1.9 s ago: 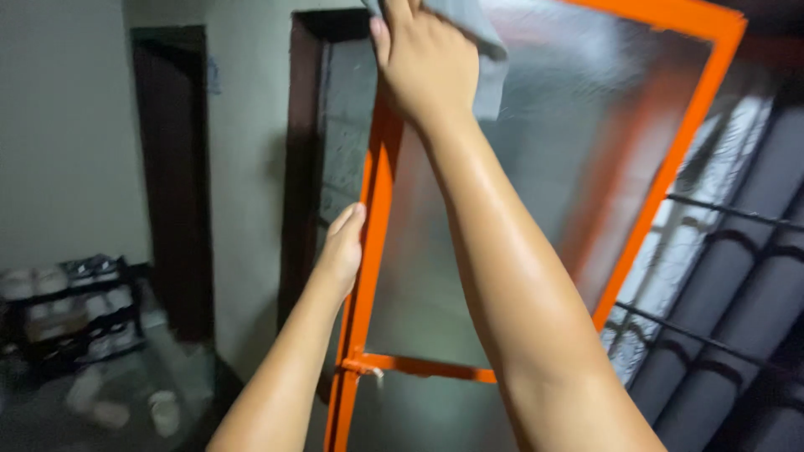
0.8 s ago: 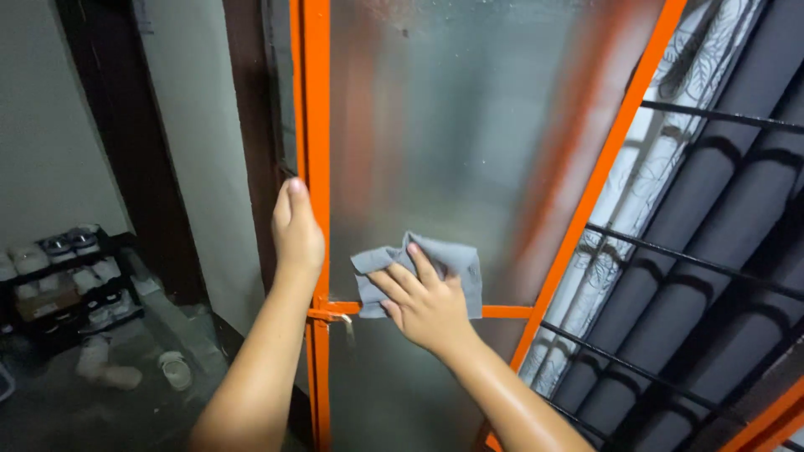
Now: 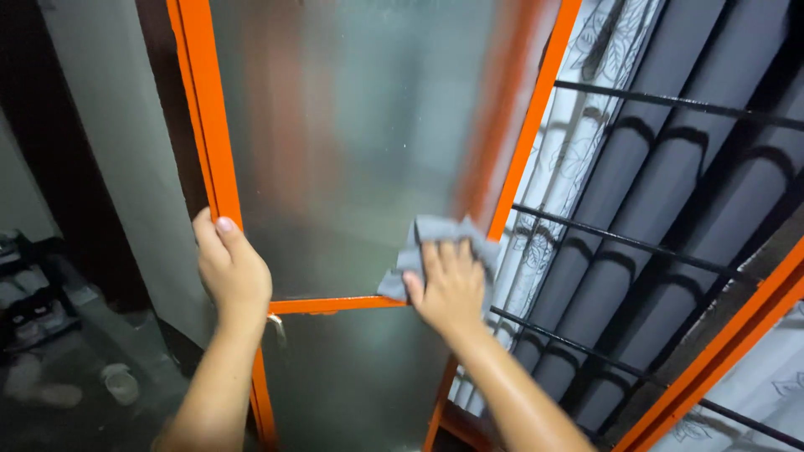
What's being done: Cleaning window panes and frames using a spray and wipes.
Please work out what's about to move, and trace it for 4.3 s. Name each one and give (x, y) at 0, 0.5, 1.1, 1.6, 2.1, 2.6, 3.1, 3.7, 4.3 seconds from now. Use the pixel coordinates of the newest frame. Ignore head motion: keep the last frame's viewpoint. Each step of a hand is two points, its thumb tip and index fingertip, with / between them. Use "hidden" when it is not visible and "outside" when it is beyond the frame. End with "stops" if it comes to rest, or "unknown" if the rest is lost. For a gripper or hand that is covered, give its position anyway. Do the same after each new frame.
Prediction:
grey cleaning cloth: (440, 249) (517, 30) (451, 304) (444, 320) (345, 378) (340, 388) (315, 328) (438, 388) (452, 327)
orange-framed frosted glass window panel: (364, 220) (368, 197) (420, 254) (402, 281) (416, 298) (413, 304) (411, 312) (408, 312) (396, 304)
left hand: (223, 219)/(220, 206) (232, 223)/(234, 217) (285, 306)/(314, 302) (264, 316)/(295, 311) (277, 327)/(307, 323) (274, 335)/(306, 333) (275, 333)/(306, 327) (275, 335)/(306, 332) (262, 352)/(291, 345)
right hand: (409, 267)/(432, 227) (490, 63)/outside (406, 319)/(424, 295) (392, 333)/(417, 307) (311, 429)/(342, 389) (329, 413)/(333, 389) (316, 327)/(332, 314) (437, 390)/(424, 372) (422, 336)/(454, 326)

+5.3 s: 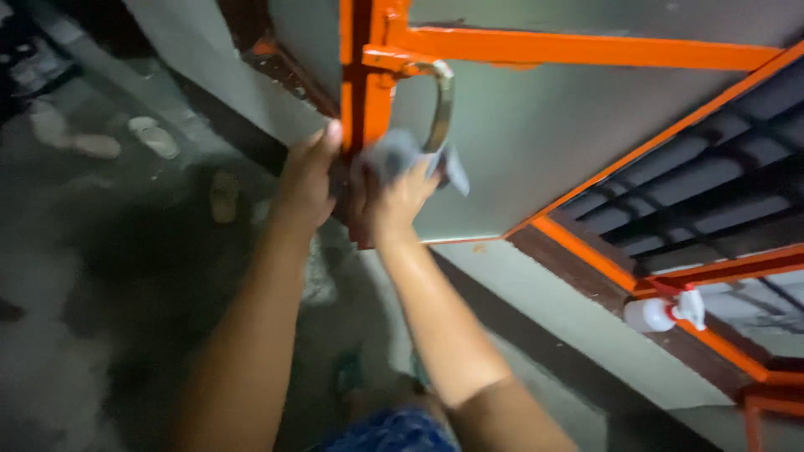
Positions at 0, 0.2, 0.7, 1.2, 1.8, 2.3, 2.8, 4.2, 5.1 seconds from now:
grey cleaning cloth: (404, 161) (457, 205) (473, 198) (405, 161) (474, 228) (535, 215) (406, 193) (598, 39) hidden
orange-framed frosted glass window panel: (528, 94) (528, 80) (524, 97) (521, 112) (511, 135) (502, 134) (512, 129) outside outside
left hand: (331, 126)/(357, 147) (339, 147)/(362, 162) (348, 156)/(364, 151) (351, 161)/(362, 182) (356, 162)/(377, 176) (360, 158)/(381, 169) (360, 159)/(385, 170) (530, 92)/(502, 30) outside
right hand: (365, 174)/(379, 165) (433, 210)/(450, 208) (461, 193)/(492, 177) (372, 186)/(390, 158) (506, 221)/(483, 182) (549, 195)/(535, 169) (374, 207)/(377, 186) (543, 71)/(607, 15) unknown

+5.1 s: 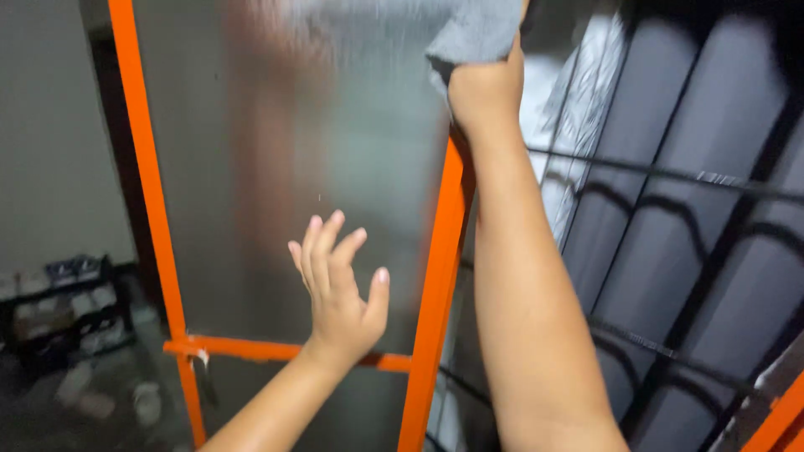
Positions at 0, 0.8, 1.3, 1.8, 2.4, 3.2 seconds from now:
grey cleaning cloth: (477, 35) outside outside outside outside outside
orange-framed frosted glass window panel: (301, 226) (306, 388) (329, 369) (347, 390) (309, 422) (309, 422)
left hand: (383, 279)/(362, 238) outside/(362, 449) outside outside outside outside
right hand: (461, 47)/(474, 21) outside outside outside outside outside

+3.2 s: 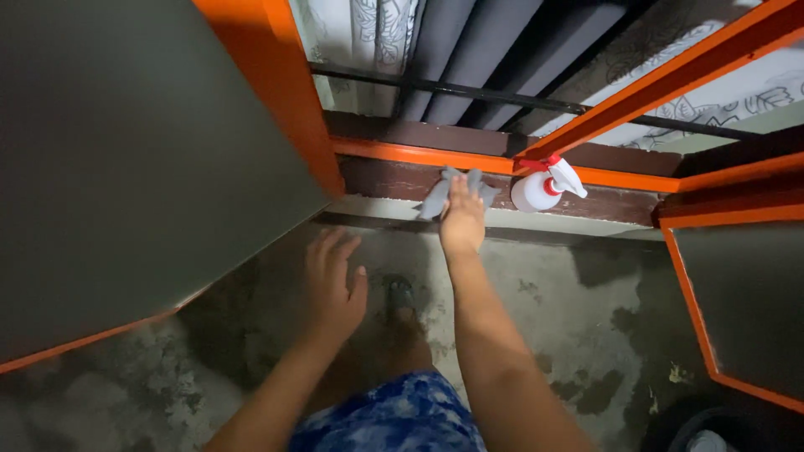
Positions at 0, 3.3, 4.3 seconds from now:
grey cleaning cloth: (452, 193) outside hidden
right hand: (446, 200)/(455, 175) outside unknown

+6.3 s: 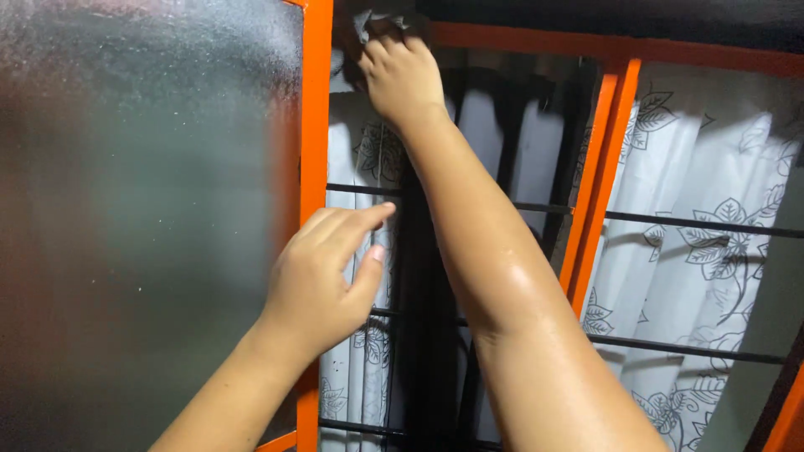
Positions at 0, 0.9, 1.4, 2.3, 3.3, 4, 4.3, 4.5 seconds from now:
grey cleaning cloth: (374, 35) (601, 104) (602, 219) outside outside outside outside outside
left hand: (376, 249)/(387, 209) (440, 212)/(421, 163) (452, 229)/(437, 179) outside/(476, 405) outside/(481, 425) outside/(488, 434) outside outside
right hand: (372, 71)/(368, 60) (598, 132)/(620, 120) (588, 260)/(602, 256) outside outside outside outside outside

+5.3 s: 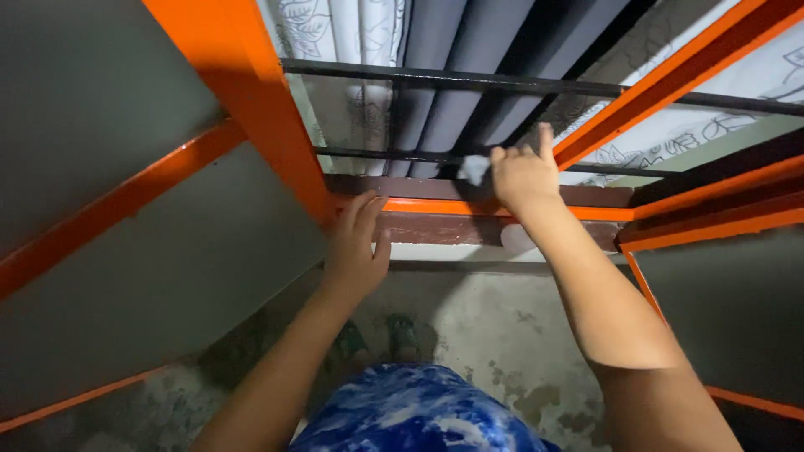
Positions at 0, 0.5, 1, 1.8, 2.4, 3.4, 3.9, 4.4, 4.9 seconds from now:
grey cleaning cloth: (484, 167) (478, 169) (472, 171) (544, 214) (526, 122) (550, 129) (469, 175) (456, 193) (465, 191)
left hand: (383, 233)/(380, 199) (371, 243)/(373, 219) (400, 246)/(408, 228) (500, 177)/(521, 177) (511, 110)/(530, 113) (534, 156)/(537, 164) (458, 202)/(457, 199) (460, 185)/(461, 193) (461, 184)/(457, 193)
right hand: (497, 163)/(498, 162) (320, 149)/(316, 146) (479, 169)/(476, 166) (589, 189)/(545, 177) (603, 211)/(582, 202) (597, 217)/(581, 206) (604, 204)/(587, 192) (598, 243)/(581, 232) (614, 245)/(597, 232)

